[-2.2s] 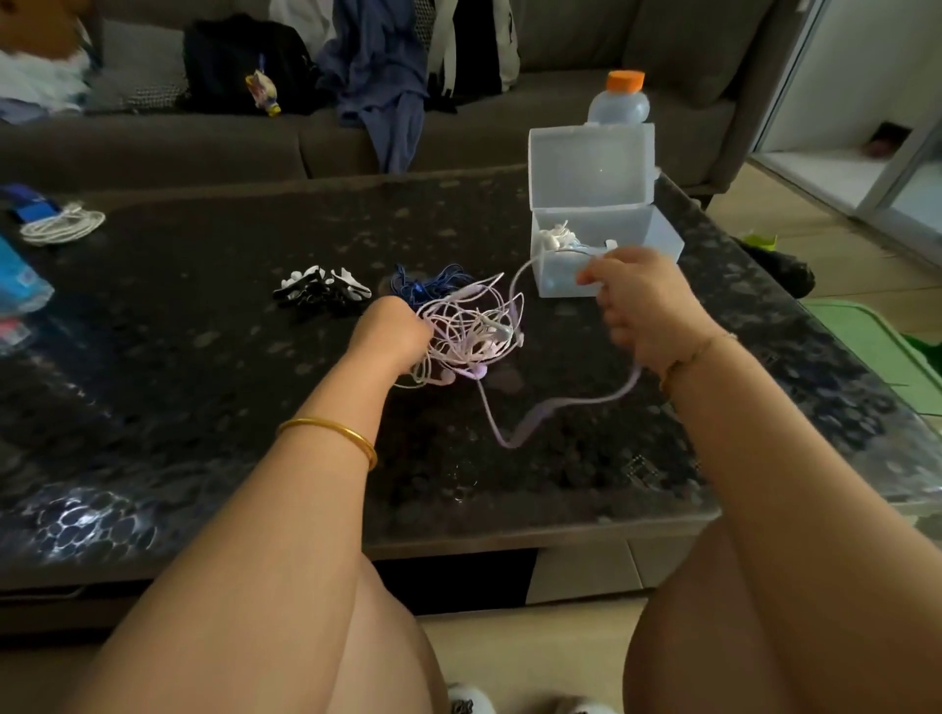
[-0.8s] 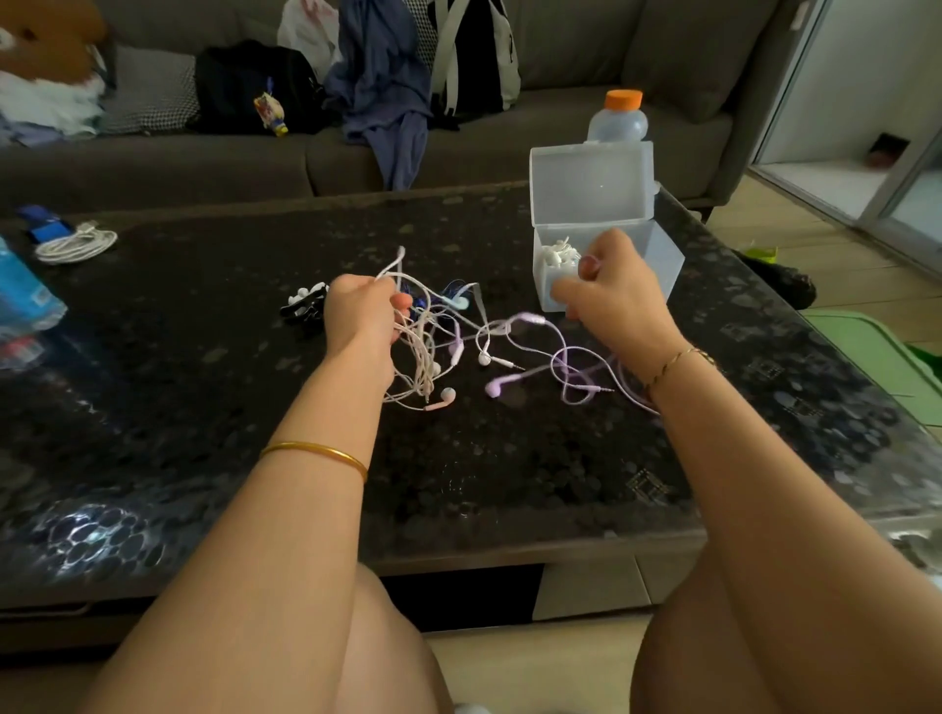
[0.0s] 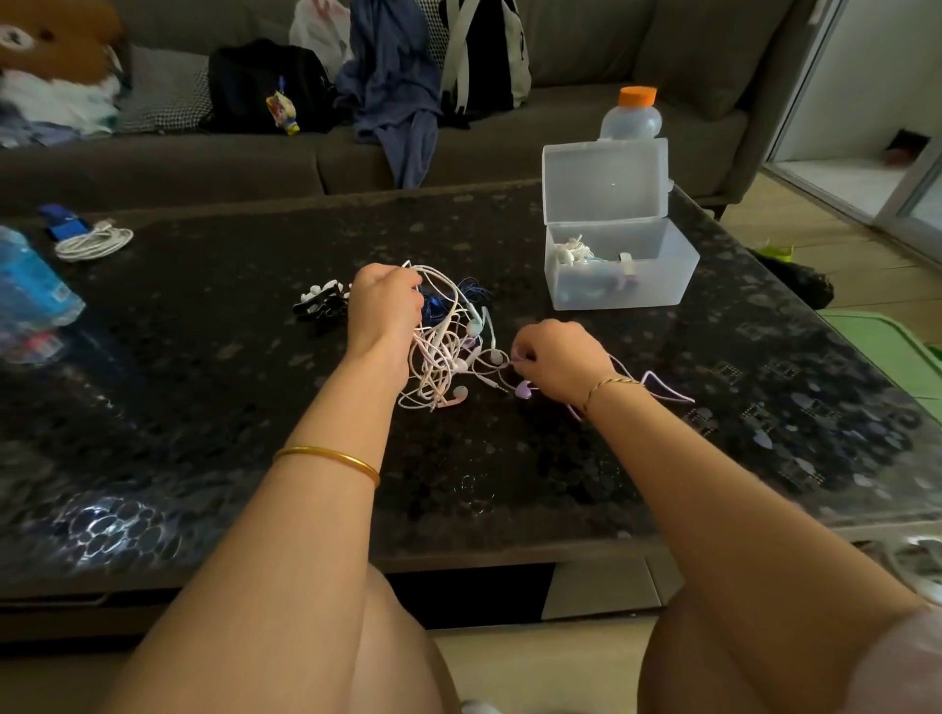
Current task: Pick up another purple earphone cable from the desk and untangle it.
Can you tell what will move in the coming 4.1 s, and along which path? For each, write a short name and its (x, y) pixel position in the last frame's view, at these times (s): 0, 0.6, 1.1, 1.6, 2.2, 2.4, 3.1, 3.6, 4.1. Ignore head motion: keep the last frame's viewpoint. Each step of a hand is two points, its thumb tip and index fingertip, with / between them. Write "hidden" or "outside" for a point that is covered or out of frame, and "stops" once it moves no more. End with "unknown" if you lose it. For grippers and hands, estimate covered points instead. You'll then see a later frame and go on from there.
purple earphone cable: (567, 383) (563, 354) (549, 329) (578, 392) (549, 328) (554, 330) (616, 337) (657, 364) (691, 394)
tangled bunch of pale earphones: (440, 346) (451, 377) (456, 393) (447, 389) (453, 391) (448, 392) (447, 387) (424, 373) (424, 373)
left hand: (412, 279)/(422, 278) (425, 326)/(400, 315) (494, 334)/(510, 326) (441, 354)/(451, 356) (483, 350)/(463, 342) (504, 349)/(468, 350) (450, 380)/(425, 358) (570, 357)/(564, 355) (554, 366)/(541, 359)
right hand: (517, 366)/(513, 354) (539, 282)/(534, 284) (545, 239)/(540, 246) (520, 380)/(557, 382) (564, 222)/(552, 251) (593, 214)/(575, 239) (677, 213)/(651, 233) (724, 219)/(707, 241) (746, 320)/(745, 287)

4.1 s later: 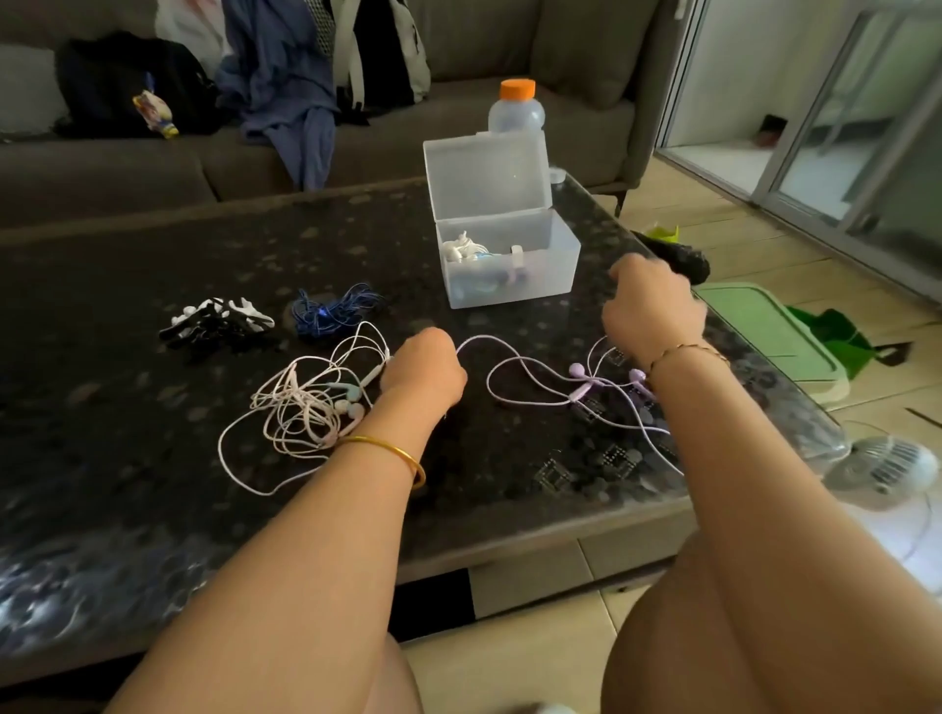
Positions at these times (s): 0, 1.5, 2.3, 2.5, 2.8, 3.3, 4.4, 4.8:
purple earphone cable: (581, 380) (506, 368) (517, 390) (523, 370) (501, 331) (502, 391) (414, 299) (456, 294)
left hand: (450, 367)/(439, 361) (406, 272)/(413, 256) (391, 249)/(401, 232) (415, 276)/(433, 276) (442, 278)/(475, 288) (389, 244)/(395, 220) (383, 247)/(403, 253) (447, 285)/(472, 305)
right hand: (621, 303)/(619, 272) (430, 280)/(427, 300) (424, 325)/(418, 347) (440, 277)/(443, 301) (477, 238)/(477, 238) (424, 335)/(419, 361) (427, 301)/(422, 329) (487, 242)/(478, 257)

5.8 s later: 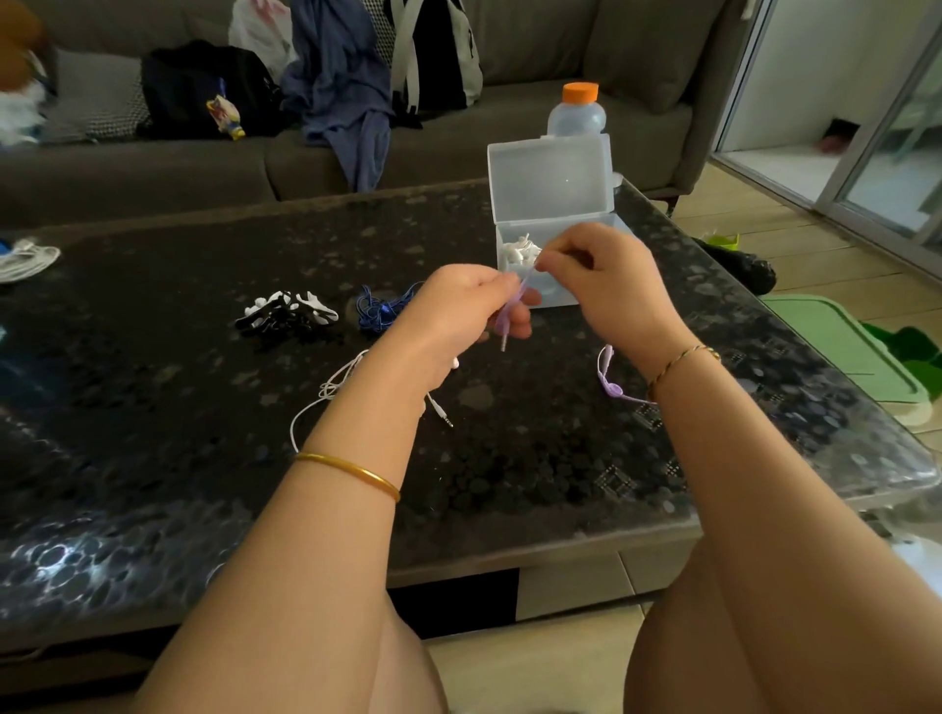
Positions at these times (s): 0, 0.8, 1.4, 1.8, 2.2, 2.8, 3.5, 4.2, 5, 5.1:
purple earphone cable: (509, 306) (616, 372) (478, 285) (507, 322) (478, 299) (484, 279) (462, 262) (471, 313) (449, 322) (450, 320)
left hand: (507, 272)/(533, 296) (512, 277)/(523, 315) (474, 265)/(498, 272) (515, 293)/(540, 318) (468, 266)/(490, 296) (464, 249)/(495, 245) (460, 253)/(482, 279) (477, 297)/(480, 310) (439, 299)/(450, 303) (434, 301)/(449, 301)
right hand: (544, 247)/(539, 260) (530, 268)/(533, 270) (502, 332)/(495, 360) (539, 273)/(539, 287) (499, 338)/(497, 362) (508, 292)/(498, 313) (474, 281)/(486, 293) (466, 308)/(460, 293) (442, 293)/(433, 291) (442, 289)/(432, 288)

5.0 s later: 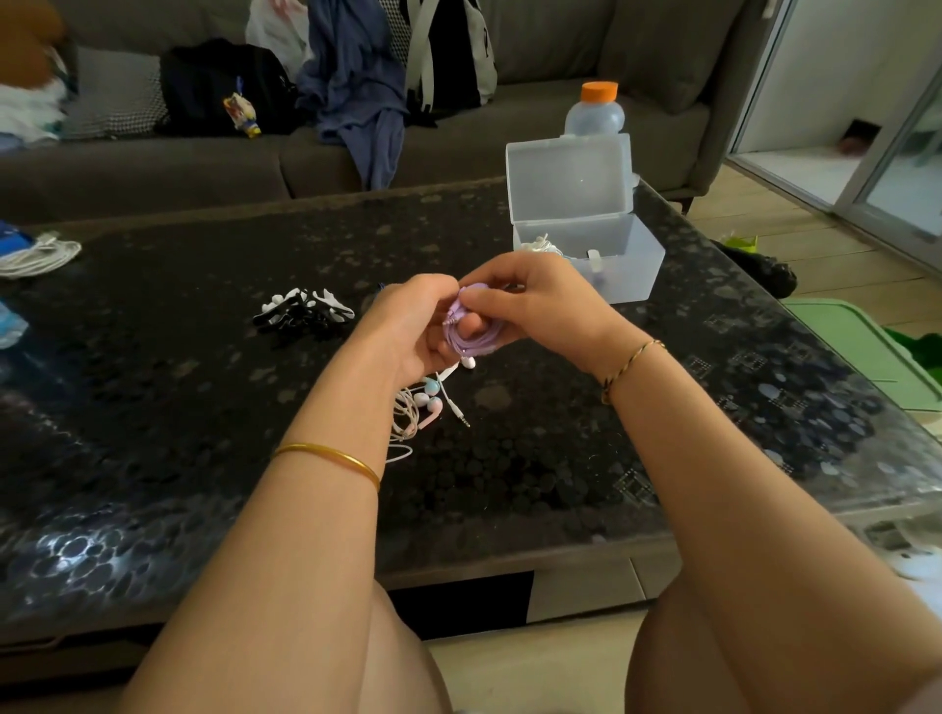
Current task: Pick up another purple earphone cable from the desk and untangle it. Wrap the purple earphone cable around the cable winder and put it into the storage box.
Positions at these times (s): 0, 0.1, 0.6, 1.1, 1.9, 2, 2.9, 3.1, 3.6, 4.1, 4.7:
purple earphone cable: (469, 322) (470, 320) (456, 313) (404, 333) (358, 300) (365, 301) (466, 258) (495, 264) (502, 270) (500, 267) (497, 274)
black clip-style cable winder: hidden hidden hidden hidden hidden hidden (438, 248) (466, 254) (459, 281) (461, 272) (457, 269)
left hand: (459, 298)/(471, 303) (454, 301)/(469, 301) (447, 301)/(444, 286) (391, 311)/(396, 310) (281, 318)/(273, 304) (276, 317)/(273, 304) (453, 253)/(458, 248) (478, 264)/(485, 251) (467, 298)/(463, 229) (481, 299)/(466, 254) (479, 292)/(472, 246)
right hand: (464, 293)/(455, 291) (464, 289)/(454, 287) (452, 281)/(454, 286) (397, 328)/(397, 322) (360, 287)/(345, 289) (363, 289)/(352, 287) (468, 256)/(453, 245) (493, 261)/(480, 250) (498, 267)/(486, 260) (497, 270)/(483, 255) (493, 282)/(481, 266)

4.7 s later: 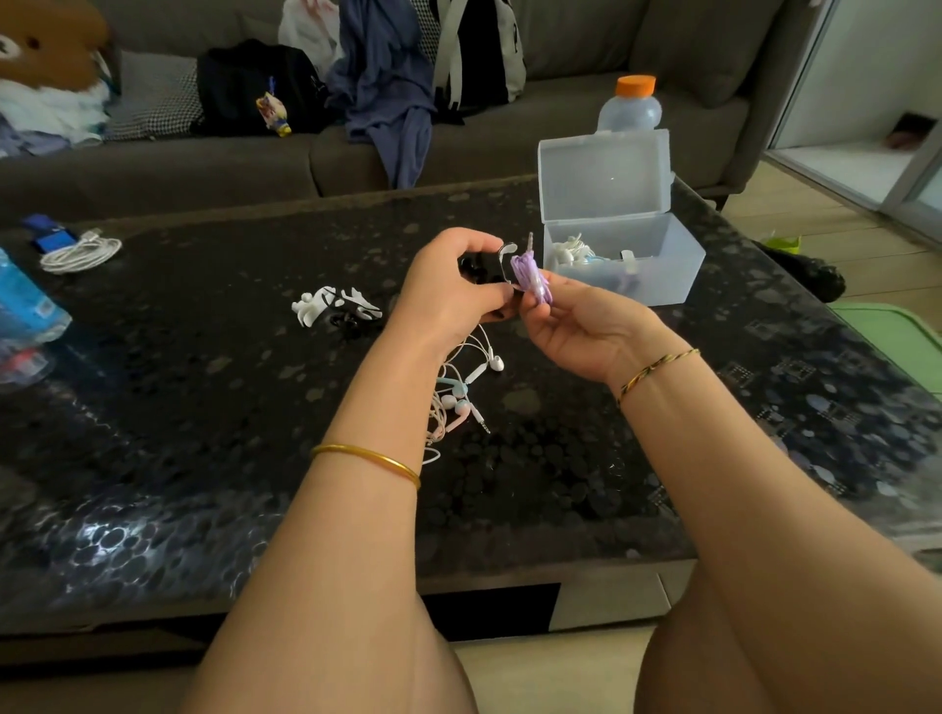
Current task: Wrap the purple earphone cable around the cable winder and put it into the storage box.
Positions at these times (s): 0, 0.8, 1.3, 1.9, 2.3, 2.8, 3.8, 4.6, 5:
purple earphone cable: (530, 275) (538, 253) (517, 253) (523, 257) (526, 265) (514, 273) (501, 274) (502, 281) (511, 276)
black clip-style cable winder: (489, 269) (483, 279) (491, 283) (500, 277) (499, 280) (494, 297) (501, 275) (505, 277) (516, 270)
left hand: (511, 294)/(505, 246) (490, 274)/(495, 261) (504, 259)/(513, 248) (496, 278)/(509, 253) (495, 284)/(505, 260) (521, 276)/(511, 270) (486, 279)/(494, 258) (487, 290)/(492, 249) (495, 300)/(506, 247)
right hand: (525, 283)/(515, 267) (541, 248)/(535, 237) (520, 246)/(509, 237) (518, 268)/(496, 240) (521, 282)/(492, 246) (525, 265)/(497, 249) (515, 263)/(486, 247) (521, 255)/(512, 250) (531, 259)/(528, 251)

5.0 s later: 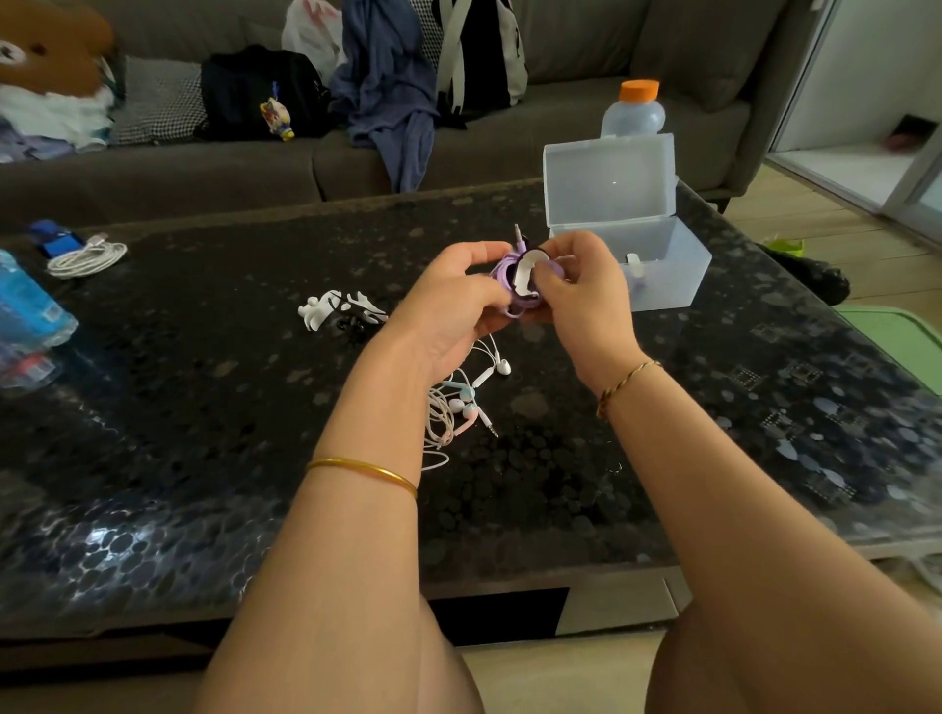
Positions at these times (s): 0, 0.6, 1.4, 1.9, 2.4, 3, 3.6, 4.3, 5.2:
purple earphone cable: (520, 280) (511, 276) (502, 302) (480, 287) (478, 282) (500, 299) (541, 288) (546, 300) (510, 279)
black clip-style cable winder: (525, 274) (521, 272) (497, 287) (481, 280) (482, 272) (503, 295) (544, 279) (536, 291) (491, 252)
left hand: (504, 304)/(515, 252) (511, 288)/(523, 245) (497, 250)/(497, 265) (442, 255)/(455, 257) (435, 253)/(447, 258) (471, 265)/(480, 266) (518, 288)/(524, 290) (517, 283)/(540, 269) (499, 274)/(508, 267)
right hand: (540, 263)/(537, 255) (533, 245)/(529, 255) (509, 279)/(499, 269) (528, 279)/(512, 281) (496, 305)/(485, 318) (510, 276)/(504, 279) (552, 250)/(555, 249) (544, 256)/(533, 258) (525, 279)/(517, 284)

